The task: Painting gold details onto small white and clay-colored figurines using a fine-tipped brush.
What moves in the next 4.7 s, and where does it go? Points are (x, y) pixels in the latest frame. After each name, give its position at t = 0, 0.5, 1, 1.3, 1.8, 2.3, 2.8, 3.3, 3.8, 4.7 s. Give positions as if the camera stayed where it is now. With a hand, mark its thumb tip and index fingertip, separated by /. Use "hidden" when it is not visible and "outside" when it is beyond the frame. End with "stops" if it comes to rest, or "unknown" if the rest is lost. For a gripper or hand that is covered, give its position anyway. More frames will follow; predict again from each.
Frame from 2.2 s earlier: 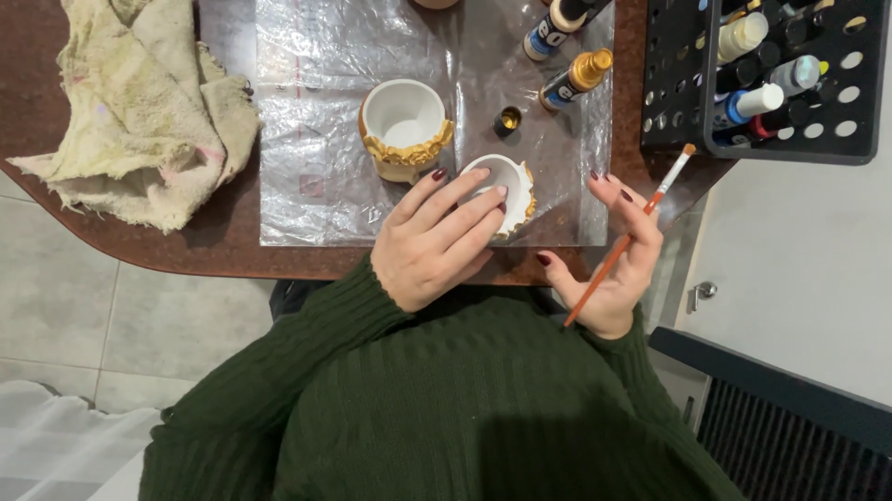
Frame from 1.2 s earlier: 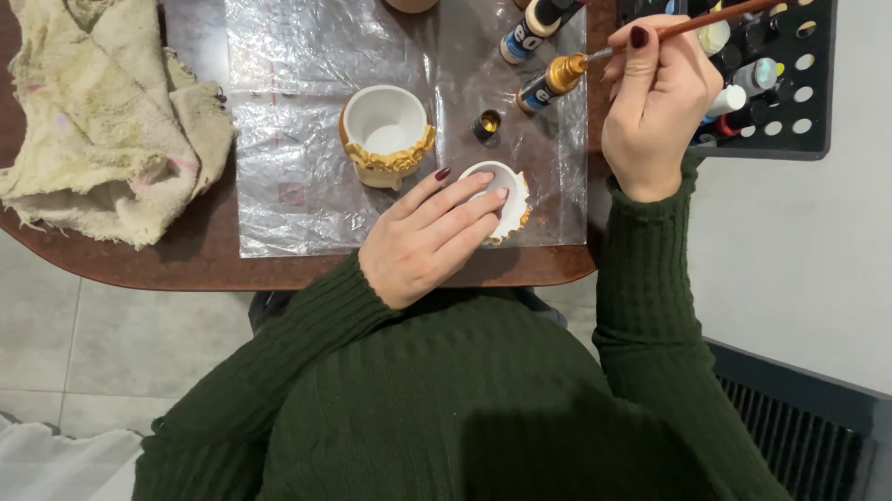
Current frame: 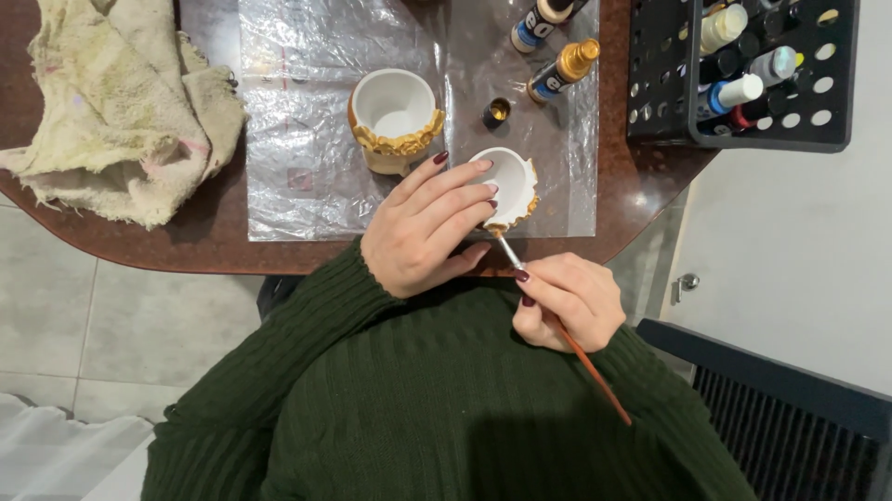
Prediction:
head-shaped figurine pot with gold flower crown: (502, 189) (500, 185) (502, 189) (502, 188) (503, 191) (505, 192) (505, 191) (531, 212) (532, 256) (530, 265)
orange-handled paintbrush: (562, 327) (562, 324) (574, 328) (581, 324) (586, 322) (607, 317) (636, 307) (709, 291) (741, 142) (729, 146)
left hand: (478, 243)/(488, 203) (479, 241)/(487, 204) (478, 242)/(488, 206) (478, 243)/(488, 206) (478, 245)/(489, 207) (487, 248)/(493, 207) (500, 238)/(502, 206) (535, 247)/(515, 220) (544, 272)/(505, 235) (546, 278)/(507, 249)
right hand: (523, 278)/(526, 268) (522, 279)/(527, 268) (535, 276)/(539, 265) (547, 278)/(549, 268) (549, 277)/(552, 269) (570, 277)/(576, 265) (612, 270)/(622, 257) (671, 269)/(680, 258) (656, 174)/(653, 164) (631, 175)/(633, 172)

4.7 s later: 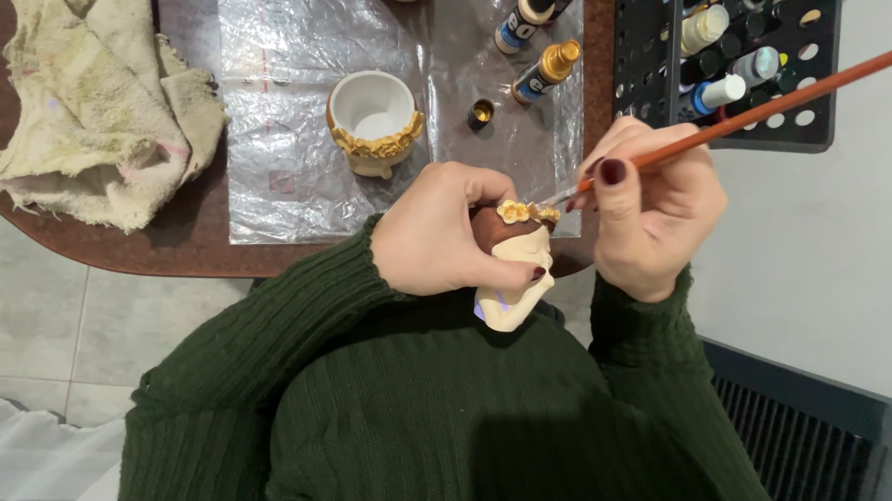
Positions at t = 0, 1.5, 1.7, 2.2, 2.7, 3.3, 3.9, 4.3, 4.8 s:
head-shaped figurine pot with gold flower crown: (513, 260) (511, 262) (511, 249) (512, 248) (512, 247) (512, 241) (511, 241) (510, 230) (509, 229)
orange-handled paintbrush: (704, 136) (719, 178) (725, 273) (693, 332) (711, 325) (681, 361) (716, 343) (611, 367) (621, 368)
left hand: (528, 273)/(490, 244) (521, 282)/(489, 243) (521, 282)/(497, 240) (519, 287)/(494, 250) (519, 288)/(496, 250) (517, 284)/(495, 247) (516, 282)/(493, 250) (510, 279)/(491, 249) (508, 279)/(492, 247)
right hand: (608, 167)/(612, 164) (647, 183)/(647, 177) (646, 254)/(652, 234) (602, 300)/(615, 268) (616, 293)/(623, 268) (591, 308)/(610, 280) (614, 299)/(628, 277) (551, 322)/(570, 304) (547, 315)/(566, 299)

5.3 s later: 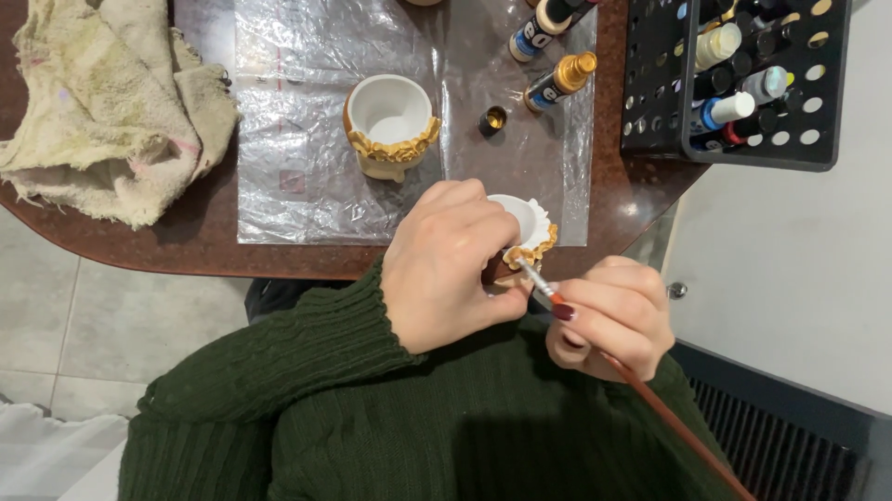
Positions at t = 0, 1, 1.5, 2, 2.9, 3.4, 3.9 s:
head-shaped figurine pot with gold flower crown: (520, 237) (518, 237) (519, 237) (521, 238) (309, 245) (277, 148) (278, 139)
orange-handled paintbrush: (633, 381) (636, 385) (631, 382) (649, 384) (588, 250) (545, 142) (546, 138)
left hand: (516, 288)/(505, 254) (515, 287)/(500, 257) (515, 286)/(499, 258) (518, 288)/(502, 258) (334, 282)/(290, 261) (305, 177)/(285, 163) (311, 161)/(284, 154)
right hand: (554, 327)/(574, 309) (565, 334)/(583, 315) (572, 334)/(589, 312) (580, 339)/(597, 315) (641, 291)/(583, 220) (547, 150)/(545, 134) (544, 143)/(543, 128)

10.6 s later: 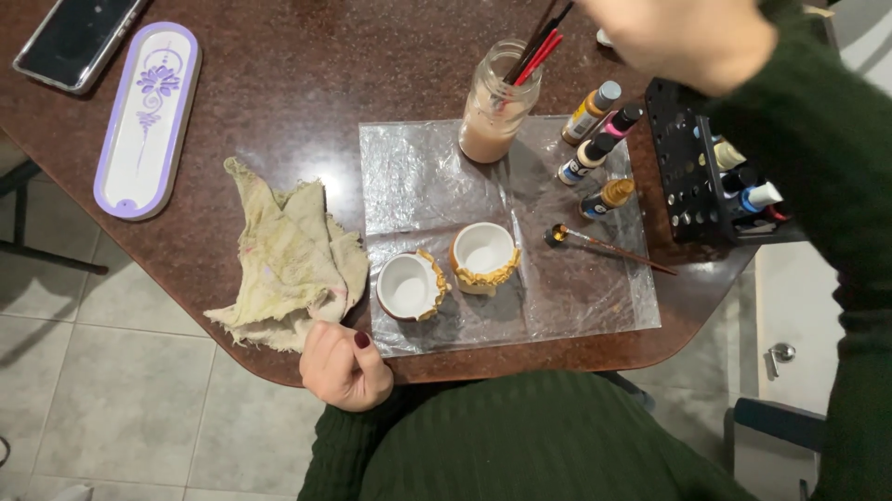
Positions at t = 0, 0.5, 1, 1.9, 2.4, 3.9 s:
thin dark fine-tipped brush: hidden hidden (319, 136) (319, 263) (301, 246) (346, 288)
paint-stained beige rag: (290, 262) (290, 262) (290, 262) (283, 282) (291, 278) (297, 276)
left hand: (359, 325)/(361, 348) (300, 352)/(312, 367) (193, 327)/(183, 327) (309, 331)/(300, 325) (304, 318)/(271, 308) (275, 330)/(297, 318)

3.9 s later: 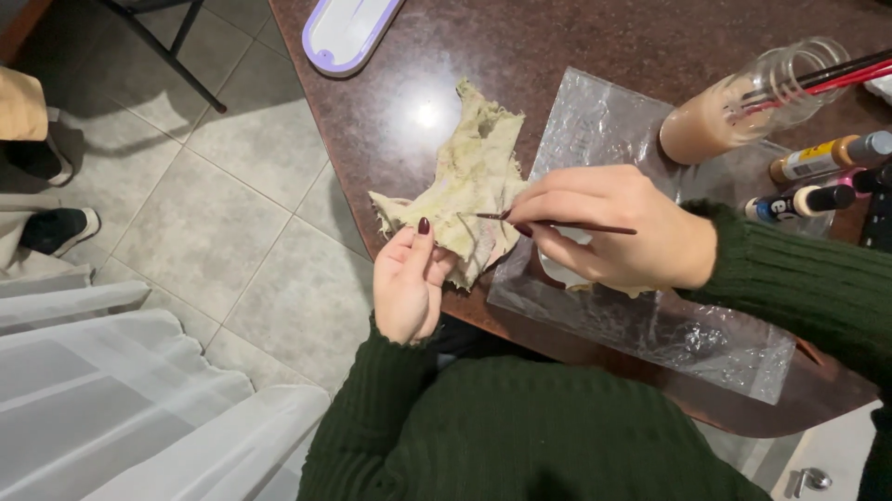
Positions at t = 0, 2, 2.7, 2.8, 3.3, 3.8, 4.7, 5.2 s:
head-shaped figurine pot with gold flower crown: (644, 262) (644, 262) (644, 262) (644, 262) (644, 262) (654, 272) (671, 203) (712, 236)
thin dark fine-tipped brush: (557, 223) hidden (792, 430) (786, 424) (786, 427) (791, 429) stops
paint-stained beige rag: (464, 188) (468, 187) (516, 182) stops
left hand: (420, 226)/(442, 226) (446, 255)/(443, 214) (566, 310)/(575, 311) (546, 306)/(552, 316) (618, 337)/(630, 276) (634, 308)/(706, 256) (667, 207)/(712, 163) (630, 317)/(627, 245)

